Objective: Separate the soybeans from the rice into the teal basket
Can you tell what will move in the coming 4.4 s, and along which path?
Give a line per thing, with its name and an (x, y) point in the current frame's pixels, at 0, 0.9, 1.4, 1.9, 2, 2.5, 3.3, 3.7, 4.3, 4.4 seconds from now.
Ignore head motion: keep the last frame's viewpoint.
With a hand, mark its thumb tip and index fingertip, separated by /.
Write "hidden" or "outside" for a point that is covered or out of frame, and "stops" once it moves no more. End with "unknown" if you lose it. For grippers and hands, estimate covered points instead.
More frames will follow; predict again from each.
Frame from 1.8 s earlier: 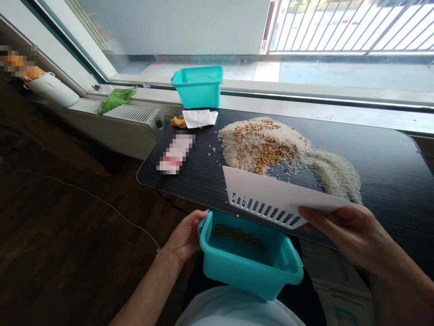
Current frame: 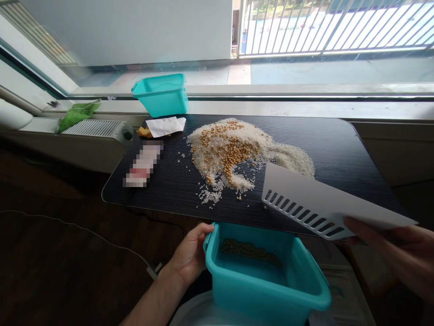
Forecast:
teal plastic basket: (266, 273) (259, 273) (249, 267) (250, 267) (251, 267) (252, 268) (270, 273) (269, 274) (265, 273) (264, 273)
white slotted plastic scraper: (321, 203) (288, 197) (283, 203) (284, 176) (274, 166) (262, 179) (284, 193) (291, 197) (295, 199) (296, 205)
left hand: (215, 227)/(217, 229) (211, 226)/(213, 230) (203, 225)/(203, 229) (204, 226)/(206, 227) (205, 226)/(207, 226) (207, 226)/(210, 225) (217, 227)/(220, 231) (217, 227)/(222, 230) (215, 227)/(219, 230) (214, 227)/(217, 230)
right hand: (341, 223)/(345, 228) (308, 213)/(302, 213) (301, 221)/(299, 223) (296, 192)/(300, 202) (286, 182)/(287, 190) (279, 190)/(273, 187) (302, 209)/(298, 205) (311, 214)/(311, 213) (315, 219)/(314, 215) (318, 225)/(316, 218)

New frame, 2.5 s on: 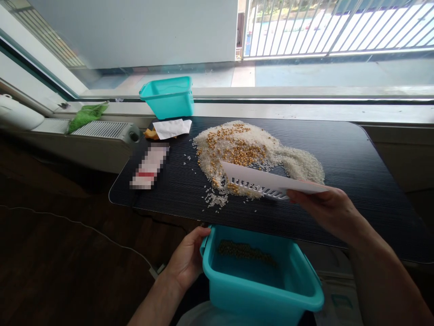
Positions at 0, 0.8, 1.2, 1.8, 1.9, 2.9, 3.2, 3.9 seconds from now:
teal plastic basket: (260, 275) (279, 282) (278, 283) (274, 282) (273, 282) (255, 275) (252, 273) (250, 271)
white slotted plastic scraper: (270, 183) (294, 199) (302, 203) (306, 206) (308, 212) (282, 189) (272, 190) (281, 203)
left hand: (212, 230)/(216, 229) (224, 232)/(227, 236) (224, 232)/(228, 235) (221, 232)/(226, 235) (220, 231)/(224, 234) (208, 229)/(210, 233) (206, 228)/(207, 232) (204, 228)/(203, 233)
right hand: (289, 196)/(282, 192) (314, 216)/(309, 211) (324, 223)/(324, 221) (330, 228)/(327, 223) (333, 235)/(329, 227) (300, 209)/(305, 217) (293, 207)/(298, 216) (301, 224)/(300, 221)

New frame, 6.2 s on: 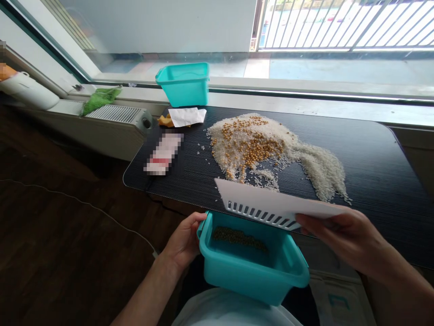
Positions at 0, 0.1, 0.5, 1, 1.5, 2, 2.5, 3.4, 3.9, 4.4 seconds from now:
white slotted plastic scraper: hidden (288, 197) (297, 194) (292, 202) (292, 205) (305, 185) (281, 175) (289, 187) (294, 197) (289, 197)
left hand: (208, 216)/(206, 220) (208, 216)/(206, 221) (212, 217)/(213, 221) (212, 217)/(212, 221) (212, 217)/(211, 221) (213, 218)/(213, 220) (213, 217)/(216, 218) (214, 218)/(215, 221) stops

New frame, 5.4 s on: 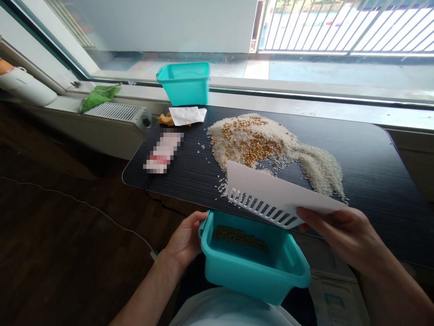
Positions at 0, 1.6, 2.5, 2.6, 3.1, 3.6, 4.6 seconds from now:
teal plastic basket: (254, 257) (253, 256) (252, 257) (251, 258) (257, 261) (270, 267) (277, 264)
white slotted plastic scraper: (278, 196) (274, 185) (252, 197) (262, 196) (316, 186) (338, 170) (304, 174)
left hand: (209, 215)/(208, 219) (209, 215)/(209, 219) (208, 215)/(209, 217) (208, 214)/(208, 216) (215, 215)/(216, 218) (228, 220)/(226, 223) (232, 218)/(235, 221)
right hand: (294, 215)/(294, 222) (295, 197)/(299, 204) (266, 218)/(261, 215) (275, 217)/(272, 218) (321, 208)/(318, 207) (349, 193)/(339, 191) (318, 194)/(310, 187)

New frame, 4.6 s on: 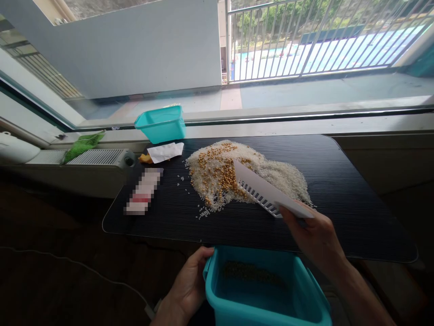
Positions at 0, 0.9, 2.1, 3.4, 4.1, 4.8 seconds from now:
teal plastic basket: (264, 292) (268, 299) (264, 302) (237, 289) (243, 292) (251, 294)
white slotted plastic scraper: (269, 191) (276, 207) (290, 215) (229, 227) (269, 218) (275, 208)
left hand: (216, 247)/(219, 250) (217, 250)/(220, 251) (213, 250)/(215, 255) (192, 249)/(189, 255) (197, 248)/(195, 253) (203, 250)/(202, 253)
right hand: (283, 209)/(276, 203) (293, 224)/(287, 221) (306, 237)/(304, 234) (249, 239)/(245, 235) (282, 237)/(285, 237) (290, 226)/(293, 227)

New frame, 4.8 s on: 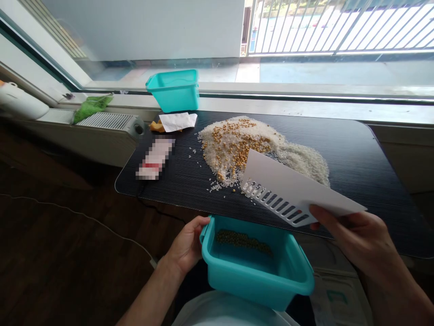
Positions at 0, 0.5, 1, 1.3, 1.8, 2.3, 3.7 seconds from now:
teal plastic basket: (256, 264) (226, 249) (217, 246) (241, 258) (251, 263) (251, 262) (205, 238)
white slotted plastic scraper: (293, 190) (293, 191) (216, 193) (292, 182) (300, 193) (296, 192) (216, 191)
left hand: (211, 220)/(212, 223) (190, 215)/(187, 218) (182, 214)/(180, 216) (198, 219)/(195, 223) (208, 220)/(204, 225) (207, 220)/(205, 224) (172, 211)/(171, 212)
right hand: (308, 209)/(310, 210) (310, 209)/(312, 215) (235, 205)/(230, 204) (307, 205)/(311, 213) (314, 215)/(314, 213) (310, 213)/(311, 213) (231, 208)/(228, 212)

